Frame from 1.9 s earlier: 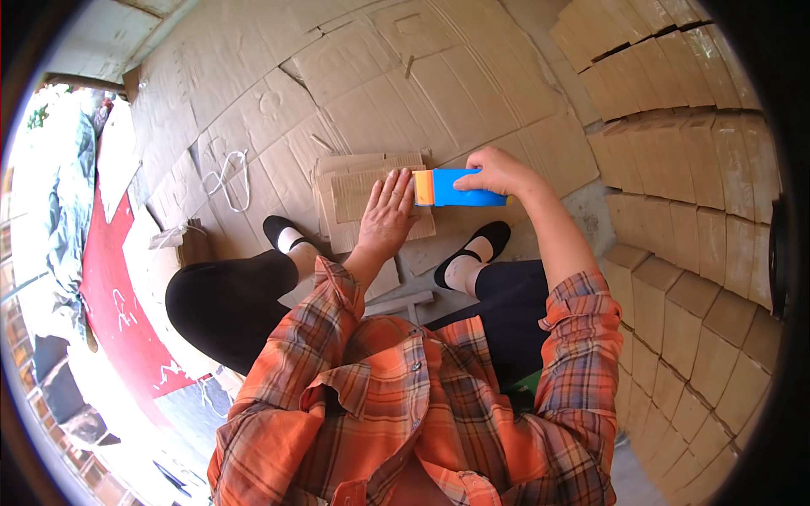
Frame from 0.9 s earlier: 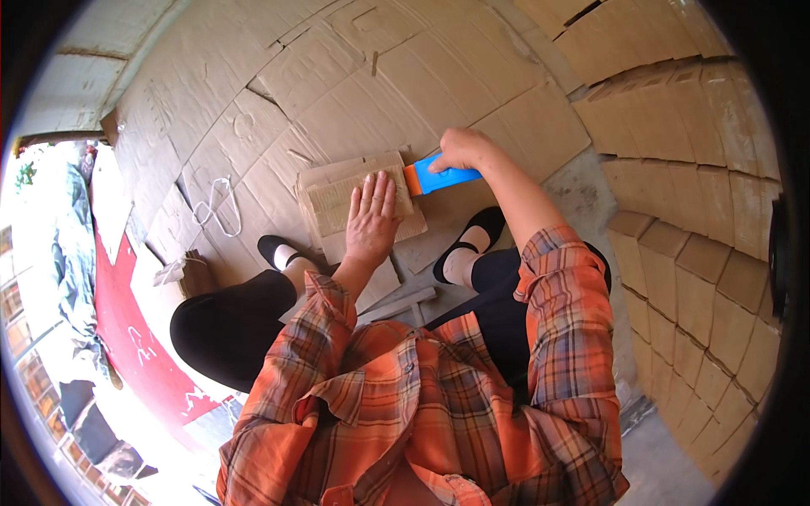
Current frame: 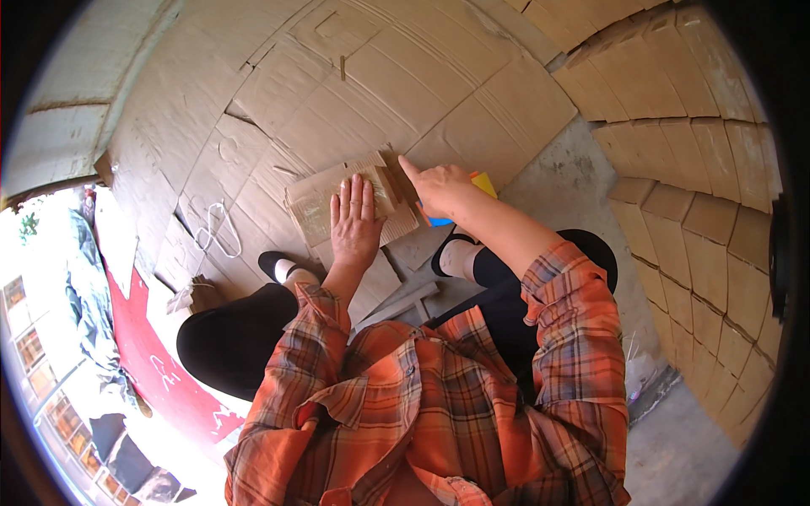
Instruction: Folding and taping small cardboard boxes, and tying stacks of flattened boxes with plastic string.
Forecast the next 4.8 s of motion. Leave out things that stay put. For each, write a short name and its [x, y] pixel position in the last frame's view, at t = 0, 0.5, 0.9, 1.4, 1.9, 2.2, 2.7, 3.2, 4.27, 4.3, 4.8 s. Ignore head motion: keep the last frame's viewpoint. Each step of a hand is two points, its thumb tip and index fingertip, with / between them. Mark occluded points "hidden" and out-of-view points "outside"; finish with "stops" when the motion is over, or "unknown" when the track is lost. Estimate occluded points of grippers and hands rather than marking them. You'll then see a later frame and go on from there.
blue and orange tape dispenser: [456, 205] [449, 222] [426, 241] [419, 230] [424, 236] [419, 227] [438, 224] [437, 227] [433, 223] [434, 222] [422, 224]
small cardboard box: [342, 209] [344, 205] [343, 206] [342, 208] [343, 208] [340, 208] [337, 209] [345, 199] [350, 192] [349, 191] [342, 201]
right hand: [429, 203]/[407, 158] [414, 232]/[388, 177] [408, 232]/[391, 180] [406, 223]/[397, 188] [412, 235]/[401, 195] [403, 223]/[389, 175] [411, 226]/[388, 174] [411, 234]/[384, 176] [411, 231]/[382, 171] [414, 233]/[386, 171] [403, 235]/[379, 175]

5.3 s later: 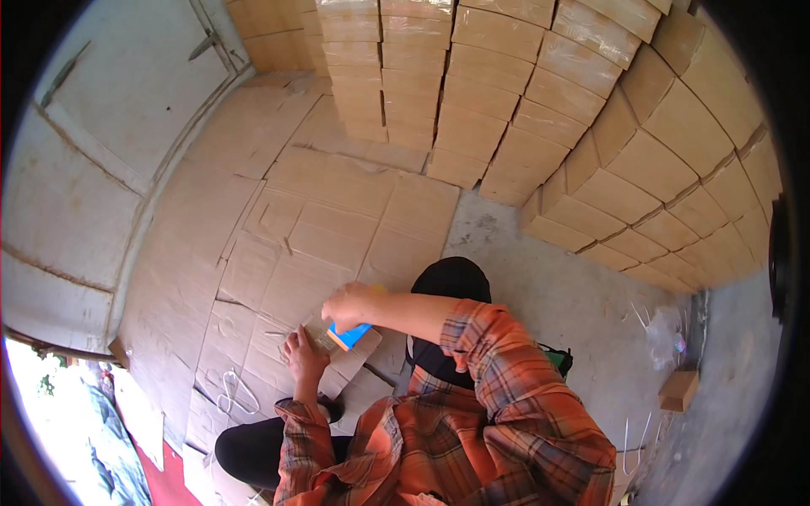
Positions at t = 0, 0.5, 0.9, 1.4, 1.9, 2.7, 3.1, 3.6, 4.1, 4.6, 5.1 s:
blue and orange tape dispenser: [352, 329] [356, 282] [371, 275] [372, 279] [371, 265] [408, 264] [413, 259] [420, 253] [421, 249] [422, 251] [437, 248]
small cardboard box: [319, 342] [309, 307] [305, 278] [317, 219] [340, 237] [379, 213] [387, 232] [380, 206] [388, 187] [407, 190] [469, 225]
left hand: [325, 360]/[298, 327] [317, 339]/[285, 312] [311, 314]/[278, 289] [304, 259]/[280, 228] [325, 269]/[304, 241] [370, 257]/[370, 223] [382, 248]/[347, 254] [378, 219]/[358, 227] [382, 203]/[353, 209] [387, 204]/[373, 201] [448, 232]/[439, 225]
right hand: [344, 329]/[334, 321] [349, 282]/[338, 272] [362, 273]/[355, 268] [363, 272]/[359, 269] [366, 254]/[361, 257] [407, 263]/[406, 266] [412, 265]/[409, 262] [418, 262]/[418, 259] [421, 264]/[417, 259] [419, 269]/[415, 261] [423, 265]/[427, 261]

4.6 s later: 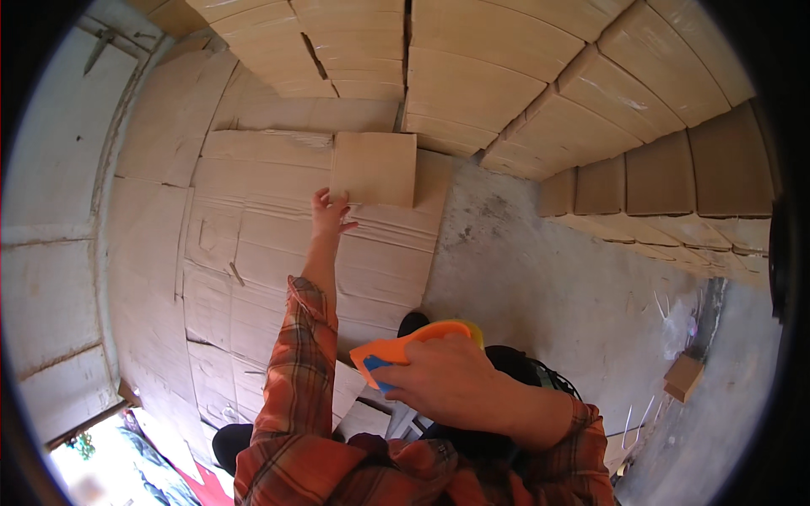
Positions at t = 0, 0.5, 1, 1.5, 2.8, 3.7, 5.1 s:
blue and orange tape dispenser: [399, 357] [421, 351] [449, 343] [442, 347] [341, 354] [347, 368] [344, 332]
small cardboard box: [373, 170] [467, 210] [512, 201] [512, 201] hidden hidden hidden
left hand: [347, 195]/[329, 189] [439, 225]/[425, 209] [479, 237]/[465, 209] [423, 249]/[412, 227] [320, 423]/[305, 407] [338, 404]/[340, 401] [284, 499]/[264, 491]
right hand: [396, 396]/[389, 379] [400, 395]/[407, 380] [427, 392]/[423, 368] [421, 393]/[421, 373] [332, 357]/[319, 333] [338, 370]/[328, 344] [329, 331]/[317, 309]

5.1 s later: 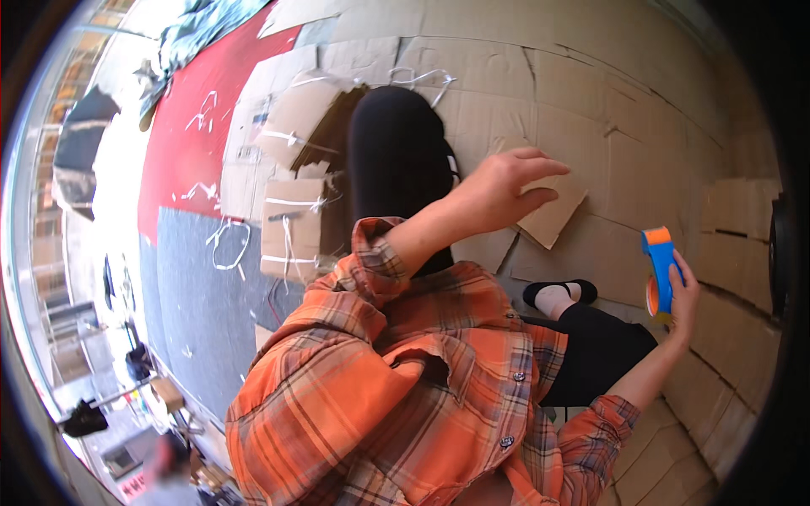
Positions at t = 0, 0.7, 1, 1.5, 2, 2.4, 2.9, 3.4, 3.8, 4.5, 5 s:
blue and orange tape dispenser: [659, 271] [688, 267] [695, 291] [643, 294] [597, 295] hidden hidden hidden hidden hidden [596, 257]
black snips with white cord: [286, 216] [294, 216] [293, 218] [278, 225] [287, 232] [295, 180] [427, 91] [520, 138] [618, 113] [678, 178] [673, 188]
left hand: [548, 196]/[559, 169] [305, 216]/[301, 211] [299, 226]/[282, 216] [292, 238]/[289, 237] [282, 233]/[286, 233] [294, 181]/[301, 178] [432, 124]/[440, 95] [498, 203]/[521, 183] [411, 173]/[415, 159] [298, 142]/[288, 148] [309, 134]/[308, 139]
right hand: [672, 266]/[673, 253] [702, 267]/[704, 255] [709, 301]/[713, 288] [653, 312]/[669, 306] [597, 304]/[622, 300] [596, 294]/[615, 294] [641, 180]/[601, 177] [534, 133]/[502, 144] [625, 119]/[606, 115] [677, 177]/[666, 164] [672, 187]/[661, 177]

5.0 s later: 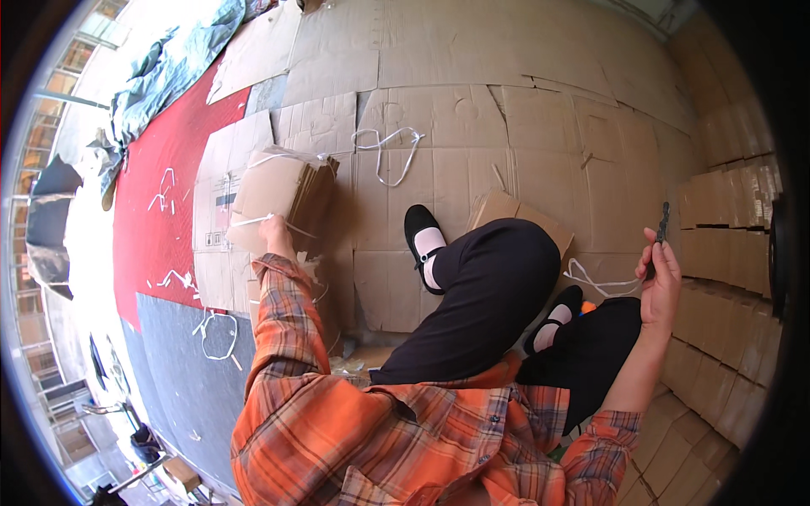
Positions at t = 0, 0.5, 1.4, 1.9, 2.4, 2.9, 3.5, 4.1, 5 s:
black snips with white cord: [658, 238] [660, 242] [674, 265] [677, 251] [674, 242] [678, 255] [680, 273] [685, 275] [678, 276]
tied bundle of flattened boxes: [281, 201] [290, 200] [297, 200] [297, 200] [297, 200] [297, 200] [295, 197] [310, 196] [388, 172]
loop of white plastic string: [387, 152] [387, 152] [386, 163] [282, 326] hidden hidden hidden hidden hidden
left hand: [275, 212]/[274, 216] [306, 210]/[297, 211] [395, 198]/[392, 191] [198, 392]/[224, 410] [370, 412]/[371, 411] [332, 354]/[329, 349] [304, 215]/[305, 207] [353, 206]/[342, 217] [379, 246]/[373, 247]
right hand: [658, 243]/[647, 231] [660, 251]/[648, 239] [673, 277]/[663, 264] [676, 260]/[665, 243] [673, 249]/[663, 233] [676, 262]/[666, 248] [678, 281]/[671, 267] [680, 287]/[674, 272] [676, 289]/[667, 278]

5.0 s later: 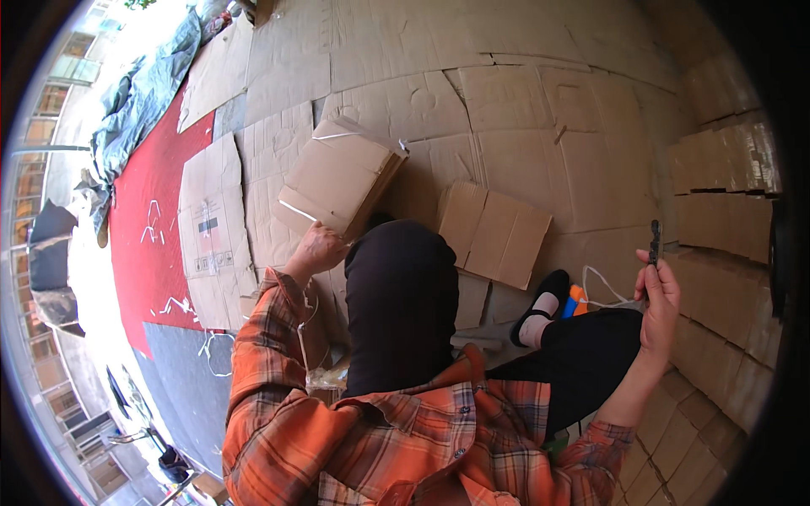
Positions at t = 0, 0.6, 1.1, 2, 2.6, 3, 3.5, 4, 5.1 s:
black snips with white cord: [653, 250] [529, 158] [401, 140] [404, 161] [542, 176] [547, 256] [545, 254] [461, 240] [467, 238]
tied bundle of flattened boxes: [340, 180] [339, 182] [337, 180] [339, 188] [437, 145] [491, 207] [479, 226] [476, 221] [477, 220]
left hand: [343, 251]/[338, 252] [309, 236]/[309, 231] [327, 236]/[330, 224] [291, 219]/[295, 215] [345, 115]/[358, 110] [436, 184]/[442, 179] [442, 233]/[442, 234] [430, 243]/[437, 245] [432, 242]/[436, 245]
right hand: [651, 266]/[640, 253] [520, 173]/[518, 174] [401, 146]/[398, 140] [394, 160]/[400, 167] [534, 173]/[527, 192] [542, 253]/[535, 265] [541, 253]/[542, 254] [469, 246]/[456, 256] [473, 252]/[473, 246]

